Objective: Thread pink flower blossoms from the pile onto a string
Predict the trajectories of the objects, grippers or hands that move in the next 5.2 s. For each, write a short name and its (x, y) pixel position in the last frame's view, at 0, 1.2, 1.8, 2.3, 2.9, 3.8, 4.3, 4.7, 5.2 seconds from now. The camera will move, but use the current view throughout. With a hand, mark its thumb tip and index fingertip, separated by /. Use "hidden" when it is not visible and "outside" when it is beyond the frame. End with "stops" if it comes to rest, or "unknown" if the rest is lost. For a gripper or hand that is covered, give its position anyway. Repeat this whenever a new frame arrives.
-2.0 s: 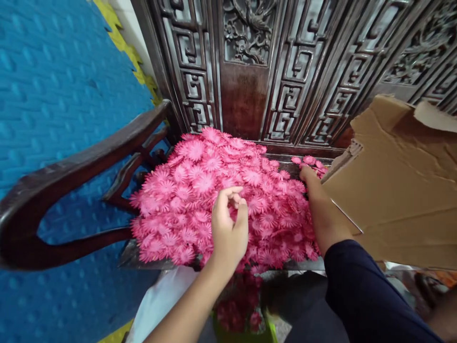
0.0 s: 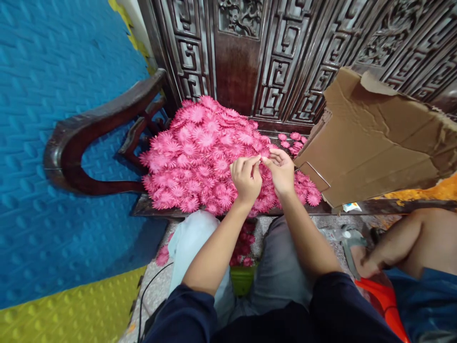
pink flower blossom: (264, 158) (256, 154) (257, 154) (254, 156) (258, 156) (253, 149) (253, 147) (249, 147) (246, 146)
left hand: (258, 160)/(261, 158) (255, 155)/(254, 154) (257, 155)/(255, 154) (252, 158)/(255, 159) (251, 157)/(253, 155) (251, 152)/(253, 152) (252, 152)/(255, 152) (249, 154)/(252, 156) (249, 152)/(250, 154)
right hand: (261, 157)/(270, 151) (256, 154)/(256, 154) (257, 154)/(259, 154) (254, 155)/(255, 157) (266, 150)/(263, 158) (260, 153)/(260, 152) (258, 155)/(262, 150) (254, 156)/(257, 151) (253, 157)/(252, 151)

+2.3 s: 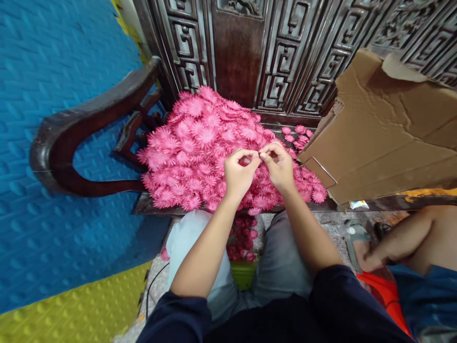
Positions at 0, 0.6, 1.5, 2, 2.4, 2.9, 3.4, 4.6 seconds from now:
pink flower blossom: (259, 153) (263, 153) (258, 146) (258, 143) (253, 143) (250, 142) (255, 140) (254, 141)
right hand: (259, 152)/(260, 154) (272, 146)/(269, 155) (265, 150)/(265, 149) (264, 152)/(267, 146) (258, 154)/(262, 147) (258, 154)/(256, 148) (263, 151)/(260, 151) (262, 151)/(261, 150)

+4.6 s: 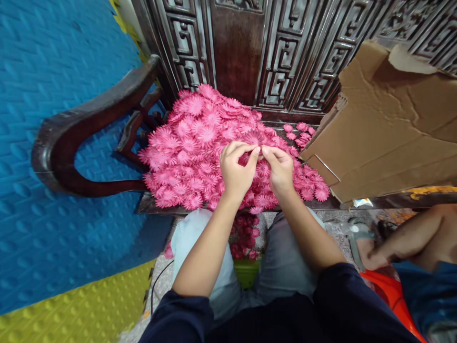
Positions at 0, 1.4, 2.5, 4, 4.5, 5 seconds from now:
left hand: (259, 148)/(260, 149) (261, 148)/(263, 150) (266, 147)/(266, 148) (262, 149)/(263, 152) (261, 150)/(260, 151) (269, 149)/(263, 150)

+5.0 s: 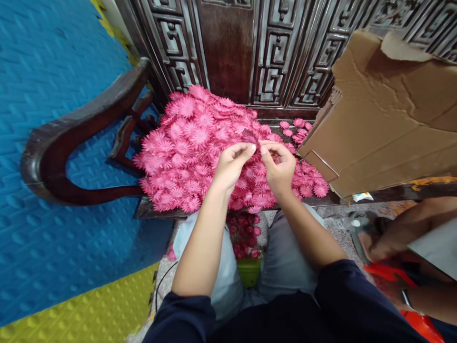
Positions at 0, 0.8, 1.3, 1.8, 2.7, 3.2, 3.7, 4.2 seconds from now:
pink flower blossom: (249, 139) (248, 142) (249, 152) (256, 152) (260, 154) (259, 154) (263, 155) (264, 154)
left hand: (261, 148)/(256, 149) (253, 149)/(251, 150) (247, 147)/(248, 153) (247, 149)/(249, 153) (251, 150)/(252, 155) (250, 147)/(250, 153) (253, 149)/(251, 153) (255, 148)/(252, 154)
right hand: (263, 149)/(260, 150) (261, 150)/(258, 151) (253, 152)/(252, 149) (262, 145)/(260, 147) (266, 145)/(266, 149) (265, 146)/(265, 148) (264, 155)/(270, 156) unknown

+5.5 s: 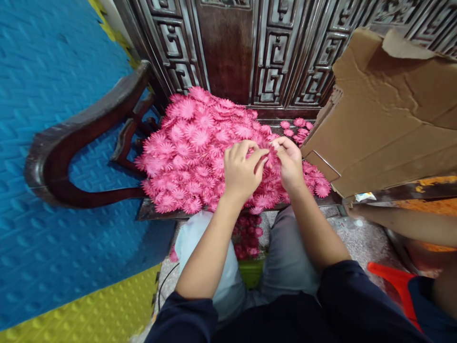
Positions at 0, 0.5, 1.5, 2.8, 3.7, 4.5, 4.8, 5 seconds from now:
pink flower blossom: (272, 152) (273, 156) (279, 148) (293, 161) (343, 168) (295, 165) (285, 158) (278, 160)
left hand: (266, 158)/(269, 153) (269, 160)/(268, 161) (271, 159)/(265, 157) (290, 170)/(286, 177) (325, 185)/(321, 179) (290, 174)/(289, 171) (277, 166)/(279, 167) (271, 161)/(274, 164)
right hand: (273, 143)/(272, 147) (269, 147)/(269, 150) (277, 143)/(281, 139) (290, 156)/(295, 159) (359, 156)/(351, 165) (298, 163)/(295, 161) (292, 160)/(290, 158) (284, 161)/(285, 157)

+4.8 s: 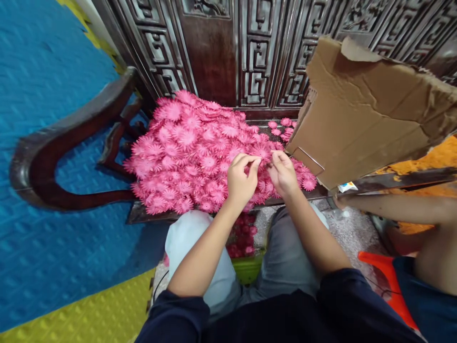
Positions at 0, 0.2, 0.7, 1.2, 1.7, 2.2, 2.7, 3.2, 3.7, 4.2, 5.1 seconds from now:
pink flower blossom: (266, 152) (260, 155) (255, 157) (256, 164) (253, 163) (257, 160) (265, 161) (263, 161) (266, 162) (266, 161) (258, 159)
left hand: (258, 160)/(261, 161) (253, 156)/(256, 158) (247, 155)/(252, 158) (248, 156)/(250, 162) (246, 156)/(250, 161) (250, 155)/(252, 162) (261, 158)/(259, 165) (260, 153)/(255, 165) (264, 155)/(257, 165) (256, 159)/(254, 168) (249, 157)/(247, 165)
right hand: (272, 154)/(271, 153) (265, 155)/(266, 152) (261, 158)/(263, 154) (256, 165)/(262, 157) (260, 162)/(260, 160) (260, 157)/(263, 159) (267, 158)/(269, 159) (268, 158)/(269, 158) (272, 158)/(272, 159) (270, 158)/(272, 159) (267, 157)/(268, 159)

